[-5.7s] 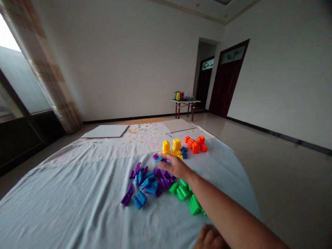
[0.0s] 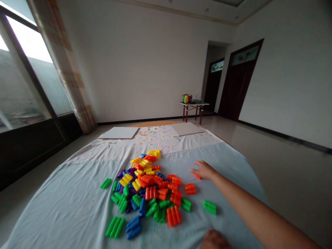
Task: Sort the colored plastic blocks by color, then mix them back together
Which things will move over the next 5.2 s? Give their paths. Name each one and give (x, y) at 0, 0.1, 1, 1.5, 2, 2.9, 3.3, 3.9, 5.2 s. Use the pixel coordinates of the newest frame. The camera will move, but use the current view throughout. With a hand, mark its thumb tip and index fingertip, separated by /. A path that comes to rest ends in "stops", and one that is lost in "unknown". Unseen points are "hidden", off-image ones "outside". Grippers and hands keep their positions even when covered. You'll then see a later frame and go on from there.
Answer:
pile of colored plastic blocks: (147, 188) (147, 188) (147, 188) (142, 195) (132, 187) (131, 184) (131, 184) (129, 193) (126, 200)
right hand: (190, 170)/(192, 165) (191, 174)/(194, 172) (185, 192)/(185, 175) outside/(177, 200) (130, 212)/(137, 178) (138, 176)/(141, 171) (144, 152)/(148, 153) (128, 170)/(133, 171) (116, 182)/(120, 185)

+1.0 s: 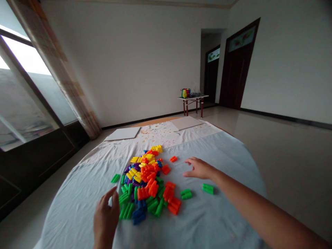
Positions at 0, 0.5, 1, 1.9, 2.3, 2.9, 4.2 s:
pile of colored plastic blocks: (146, 182) (146, 184) (137, 178) (136, 176) (137, 177) (135, 183) (133, 189)
left hand: (118, 193)/(118, 189) (120, 193)/(122, 190) (116, 194)/(120, 191) (115, 196)/(119, 193) stops
right hand: (184, 178)/(183, 164) (183, 224)/(178, 186) (137, 198)/(140, 170) (142, 168)/(145, 165) (145, 148)/(150, 148) (133, 165)/(138, 166) (122, 175)/(127, 178)

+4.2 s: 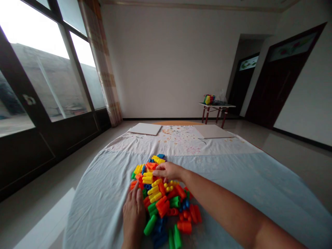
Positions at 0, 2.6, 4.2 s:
pile of colored plastic blocks: (161, 194) (165, 195) (167, 199)
right hand: (152, 174)/(154, 178) (182, 203)/(185, 176) (208, 209)/(205, 197)

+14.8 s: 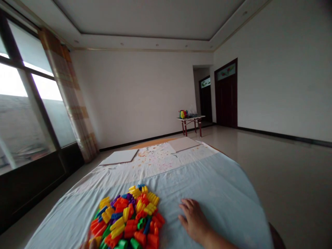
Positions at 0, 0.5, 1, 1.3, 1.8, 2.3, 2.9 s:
green plastic block: outside outside outside outside outside outside (127, 203)
right hand: (181, 216)/(179, 207) (181, 215)/(178, 206) (182, 215)/(179, 207) (183, 215)/(180, 208) (184, 218)/(181, 210) (186, 217)/(183, 213) (185, 218)/(182, 216)

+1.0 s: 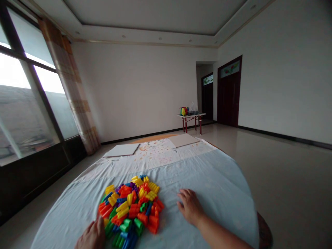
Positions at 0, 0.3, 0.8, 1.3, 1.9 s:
green plastic block: outside outside outside outside (130, 190)
green plastic block: outside outside outside outside (116, 238)
left hand: (100, 231)/(99, 219) (101, 231)/(101, 220) (97, 230)/(101, 222) outside (120, 240)/(115, 237)
right hand: (179, 202)/(177, 196) (180, 203)/(178, 196) (181, 204)/(179, 198) (183, 203)/(180, 201) (182, 205)/(179, 203)

